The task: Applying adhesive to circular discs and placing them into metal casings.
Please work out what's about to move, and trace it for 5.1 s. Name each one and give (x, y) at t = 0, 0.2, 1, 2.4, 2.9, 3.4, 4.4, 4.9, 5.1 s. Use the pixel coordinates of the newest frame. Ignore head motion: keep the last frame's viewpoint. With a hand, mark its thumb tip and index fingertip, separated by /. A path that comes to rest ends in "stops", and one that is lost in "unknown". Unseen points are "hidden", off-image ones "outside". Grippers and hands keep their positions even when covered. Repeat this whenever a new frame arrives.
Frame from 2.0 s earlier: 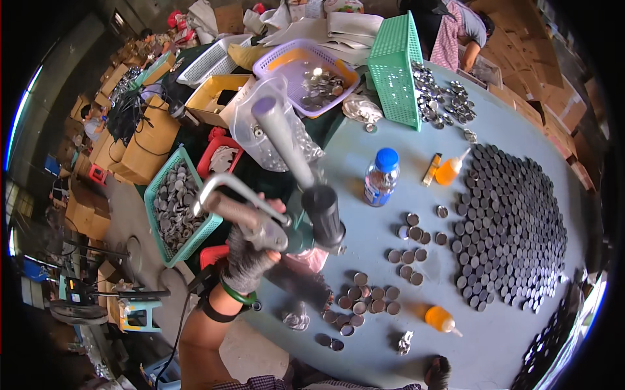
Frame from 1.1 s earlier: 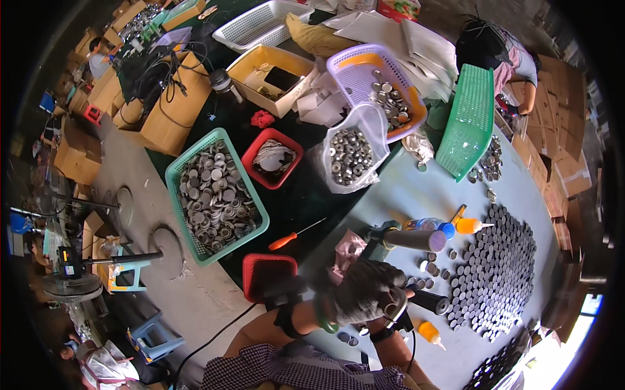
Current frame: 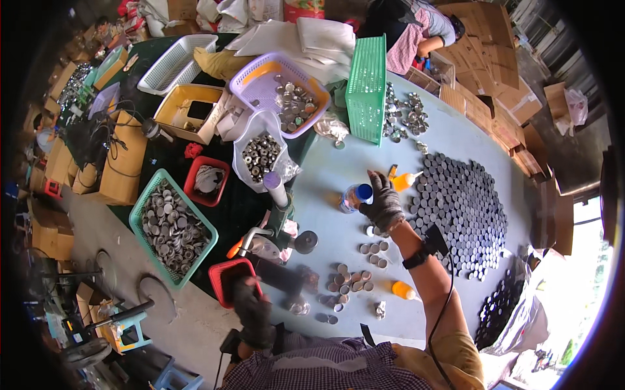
water bottle with blue cap: (355, 198) (351, 199) (322, 140) stops
black smartphone: (278, 276) (278, 276) (279, 275) (156, 219) (182, 232) (185, 239) stops
orange glue squeeze bottle: (403, 291) (403, 291) (403, 291) (403, 291) (403, 291) (402, 289) (473, 305) stops
bunch of loose round metal casings: (349, 284) (349, 284) (349, 284) (349, 284) (349, 284) (349, 284) (372, 283) stops
left hand: (265, 290)/(253, 275) (309, 318)/(307, 309) (291, 279)/(286, 289) (156, 232)/(159, 228) (192, 233)/(181, 230) (318, 268)/(313, 261) (372, 259)/(365, 246) (364, 258)/(360, 244) (372, 267)/(367, 253)
right hand: (359, 202)/(370, 172) (350, 205)/(357, 179) (335, 156)/(347, 131) (359, 323)/(357, 315) (405, 314)/(415, 303) (392, 295)/(406, 282) (436, 322)/(439, 318) (386, 223)/(388, 210) (380, 248)/(383, 235)

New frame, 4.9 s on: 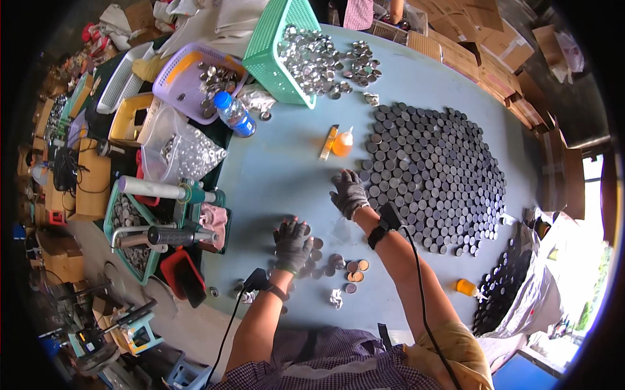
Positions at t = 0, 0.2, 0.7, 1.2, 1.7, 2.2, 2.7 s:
bunch of loose round metal casings: (327, 263) (329, 266) (324, 287) (313, 292) (324, 302) (349, 302) (343, 306)
left hand: (312, 239)/(304, 223) (322, 249)/(316, 233) (313, 276)/(303, 263) (298, 281)/(288, 271) (285, 311)/(273, 303) (325, 305)/(322, 297) (251, 288)/(243, 285)
right hand: (334, 196)/(334, 179) (331, 226)/(332, 211) (354, 284)/(349, 270) (296, 276)/(286, 264) (330, 293)/(321, 283) (315, 290)/(305, 282) (344, 302)/(335, 293)

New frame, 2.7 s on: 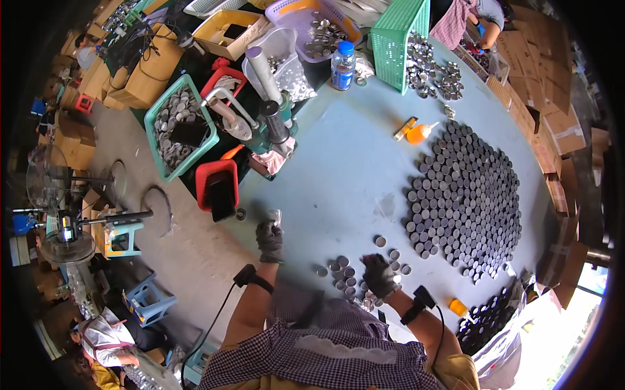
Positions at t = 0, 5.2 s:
bunch of loose round metal casings: (356, 279) (381, 281)
left hand: (283, 225)/(277, 219) (273, 266)/(272, 262)
right hand: (366, 272)/(363, 261) (319, 259)/(319, 255)

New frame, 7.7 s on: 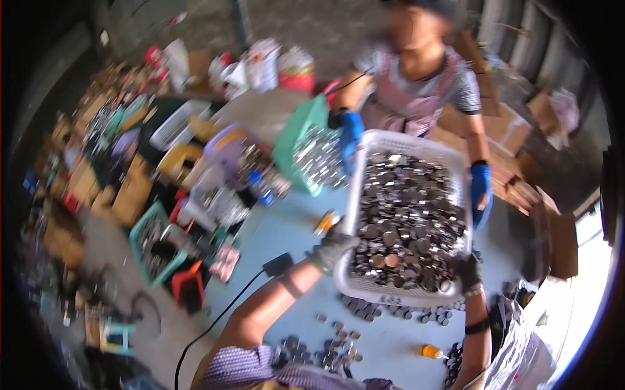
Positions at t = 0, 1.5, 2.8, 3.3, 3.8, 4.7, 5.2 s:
white basket of metal casings: (407, 219) (268, 300) (246, 263) stops
left hand: (359, 240)/(360, 220) (232, 310)/(234, 299) (196, 269)/(203, 255) (195, 263)/(198, 245) (192, 255)/(188, 239) (252, 290)/(256, 280) (265, 292)/(267, 292)
right hand: (457, 259)/(457, 256) (317, 347)/(319, 340) (266, 315)/(263, 308) (266, 314)/(264, 316) (289, 281)/(295, 282) (259, 274)/(258, 270) (278, 291)/(278, 288)

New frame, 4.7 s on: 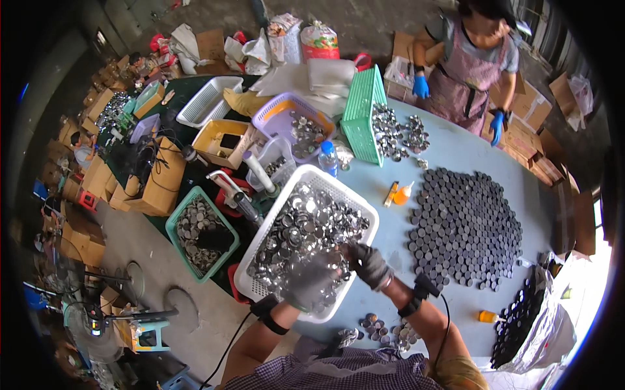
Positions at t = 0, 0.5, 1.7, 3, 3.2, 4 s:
left hand: (333, 274)/(335, 263) (350, 275)/(350, 274) (333, 147)/(332, 153) (405, 367)/(401, 363) (406, 362)/(402, 359) (401, 346)/(398, 344)
right hand: (348, 256)/(347, 252) (365, 271)/(364, 267) (389, 298)/(384, 295) (405, 376)/(400, 373) (416, 377)/(412, 374) (412, 372)/(408, 369)

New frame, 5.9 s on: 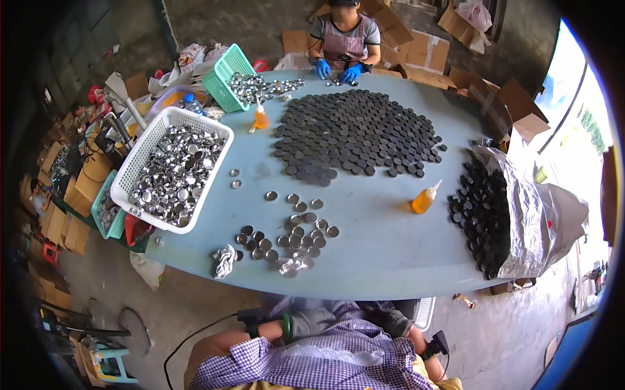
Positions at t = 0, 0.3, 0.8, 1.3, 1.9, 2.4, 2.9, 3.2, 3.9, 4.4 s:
glossy black smartphone: hidden hidden hidden hidden hidden hidden hidden (138, 234) (139, 226) (136, 128)
spread of black circular discs: (353, 135) (353, 135) (353, 127) (351, 122) (352, 119) (350, 123) stops
left hand: (329, 325)/(333, 318) (310, 248)/(296, 219) (324, 192)/(308, 160) (322, 156)/(305, 135) (319, 155)/(311, 133) (315, 209)/(307, 190) (145, 238)/(141, 233) (146, 243)/(145, 242) (131, 237)/(138, 237) (127, 155)/(129, 155)
right hand: (372, 320)/(363, 314) (359, 254)/(370, 227) (341, 189)/(361, 165) (339, 156)/(357, 139) (332, 183)/(337, 156) (350, 191)/(357, 174) (357, 207)/(356, 203) (357, 211)/(356, 205) (362, 214)/(363, 207) (355, 218)/(356, 207)

